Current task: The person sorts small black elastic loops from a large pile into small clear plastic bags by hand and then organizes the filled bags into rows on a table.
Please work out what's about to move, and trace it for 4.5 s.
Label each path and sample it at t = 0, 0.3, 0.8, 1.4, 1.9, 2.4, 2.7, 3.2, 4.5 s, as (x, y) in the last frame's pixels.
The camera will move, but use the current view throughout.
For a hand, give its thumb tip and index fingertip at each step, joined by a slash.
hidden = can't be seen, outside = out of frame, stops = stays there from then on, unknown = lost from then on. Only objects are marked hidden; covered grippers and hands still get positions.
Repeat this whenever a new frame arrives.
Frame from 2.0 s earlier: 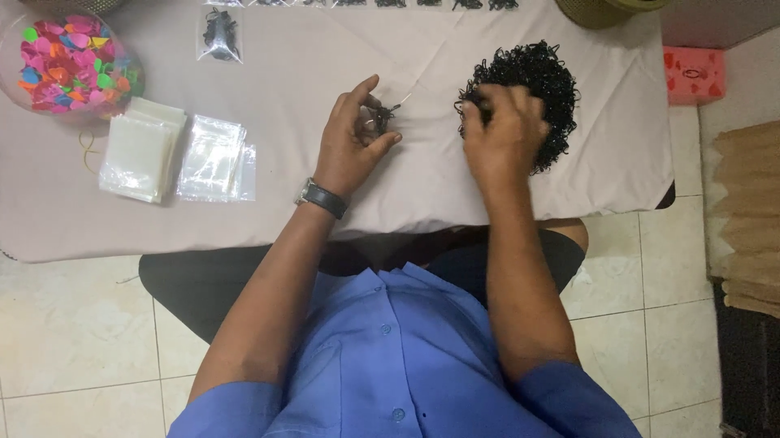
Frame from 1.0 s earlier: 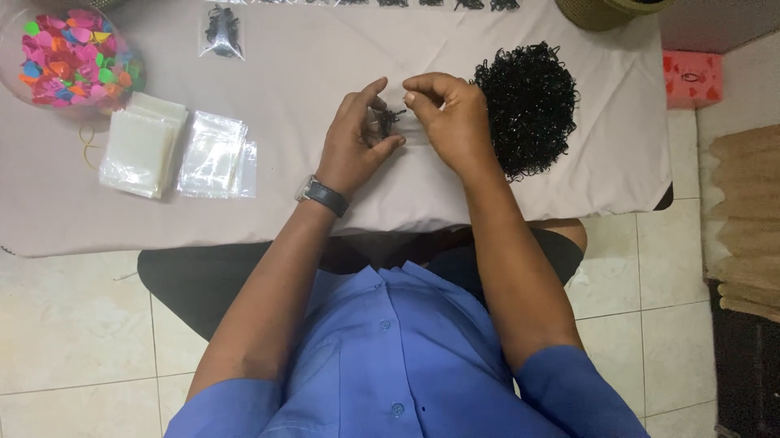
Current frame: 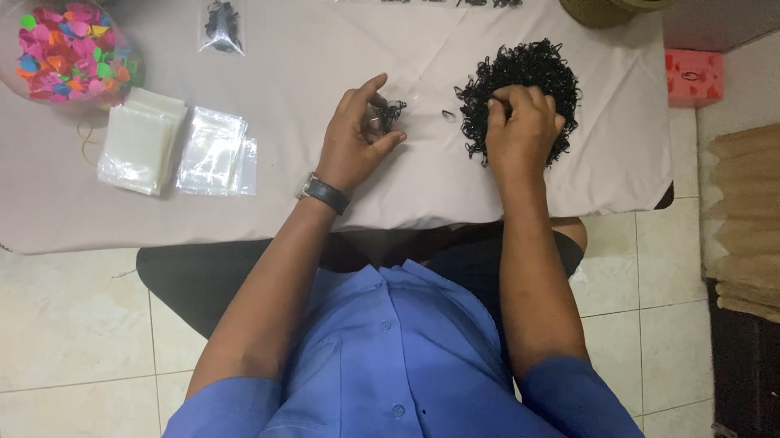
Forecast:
right hand: (491, 103)/(491, 98) (464, 94)/(462, 91) (416, 94)/(416, 89) (453, 99)/(463, 80) (484, 96)/(480, 93) (416, 92)/(413, 91) (435, 88)/(424, 86) (499, 104)/(498, 102) (418, 88)/(413, 85)

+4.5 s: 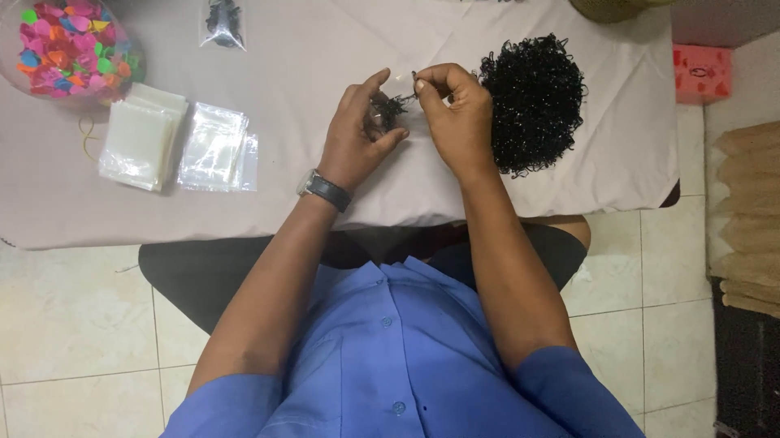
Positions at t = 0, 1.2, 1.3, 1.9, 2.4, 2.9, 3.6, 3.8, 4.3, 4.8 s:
left hand: (403, 136)/(388, 73) (396, 122)/(391, 103) (394, 117)/(392, 105) (399, 126)/(392, 100) (401, 135)/(400, 107) (402, 139)/(396, 98) (397, 134)/(392, 94) (398, 133)/(394, 100) (398, 141)/(401, 106) (398, 137)/(398, 100)
right hand: (422, 85)/(417, 82) (420, 123)/(416, 116) (419, 123)/(415, 119) (433, 114)/(429, 111) (416, 100)/(408, 95) (411, 109)/(404, 96) (485, 126)/(483, 113) (485, 126)/(482, 116) (426, 94)/(429, 81) (439, 93)/(429, 82)

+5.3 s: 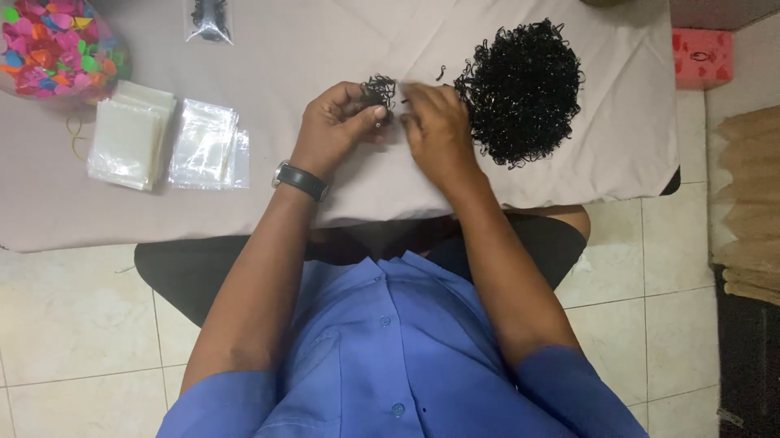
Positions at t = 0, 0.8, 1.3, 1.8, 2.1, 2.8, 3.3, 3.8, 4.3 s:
right hand: (408, 112)/(404, 85) (405, 70)/(396, 45) (393, 114)/(391, 106) (433, 93)/(436, 72) (452, 94)/(446, 86) (467, 94)/(463, 79) (454, 76)/(460, 52) (456, 98)/(455, 75) (460, 79)/(460, 69)

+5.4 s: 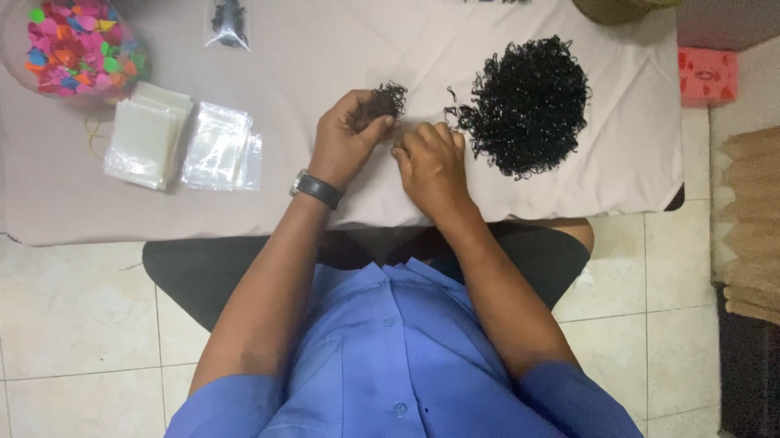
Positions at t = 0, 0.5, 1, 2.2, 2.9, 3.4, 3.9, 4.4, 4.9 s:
small clear plastic bag of black elastic loops: (385, 103) (389, 104) (394, 109) (281, 35) (274, 19) stops
left hand: (389, 118)/(387, 100) (390, 120)/(388, 101) (395, 127)/(395, 109) (286, 47)/(268, 33) (326, 81)/(306, 49) (312, 77)/(274, 35) (364, 163)/(350, 118) (332, 202)/(331, 176) unknown
right hand: (397, 152)/(404, 151) (406, 142)/(409, 141) (416, 75)/(409, 74) (402, 145)/(412, 117) (403, 142)/(412, 117) (404, 139)/(426, 112) (421, 126)/(450, 97) (419, 169)/(427, 142) (423, 170)/(430, 143)

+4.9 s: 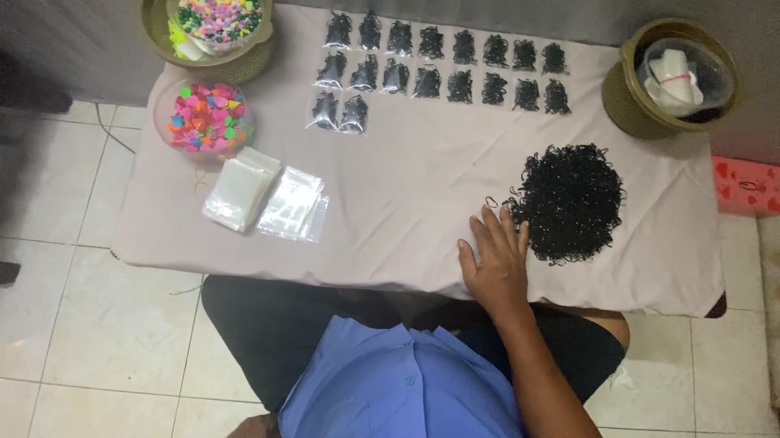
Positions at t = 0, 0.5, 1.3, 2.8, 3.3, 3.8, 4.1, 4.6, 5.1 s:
single black elastic loop: (491, 202) (491, 202) (491, 202) (491, 202) (491, 202) (491, 202) (491, 202) (491, 202) (508, 212)
right hand: (462, 243)/(471, 220) (463, 242)/(471, 219) (462, 240)/(471, 218) (465, 241)/(474, 221) (466, 243)/(475, 223) (467, 241)/(475, 222) (466, 239)/(475, 217) (473, 226)/(490, 200) (490, 214)/(510, 193)

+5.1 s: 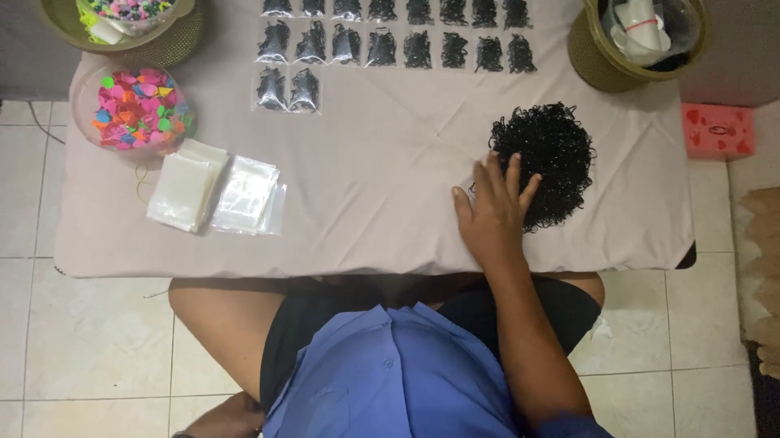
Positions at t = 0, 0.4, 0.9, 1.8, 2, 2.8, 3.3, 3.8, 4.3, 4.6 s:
empty small clear plastic bag: hidden hidden hidden (242, 193) (242, 195) (353, 230) (375, 228) (394, 228) (392, 230) (391, 223)
left hand: (293, 388)/(285, 390) (290, 400)/(286, 390) (240, 379)/(240, 389) (248, 227)/(247, 217) (239, 227)/(239, 211) (348, 242)/(332, 207) (362, 236)/(330, 185) (385, 226)/(383, 215) (380, 227)/(379, 214) (388, 232)/(374, 199)
right hand: (454, 191)/(473, 167) (473, 202)/(483, 183) (450, 216)/(453, 192) (420, 219)/(428, 193) (420, 220)/(428, 194) (374, 233)/(370, 223) (393, 231)/(382, 215) (410, 213)/(403, 211) (409, 213)/(410, 210) (404, 220)/(402, 216)

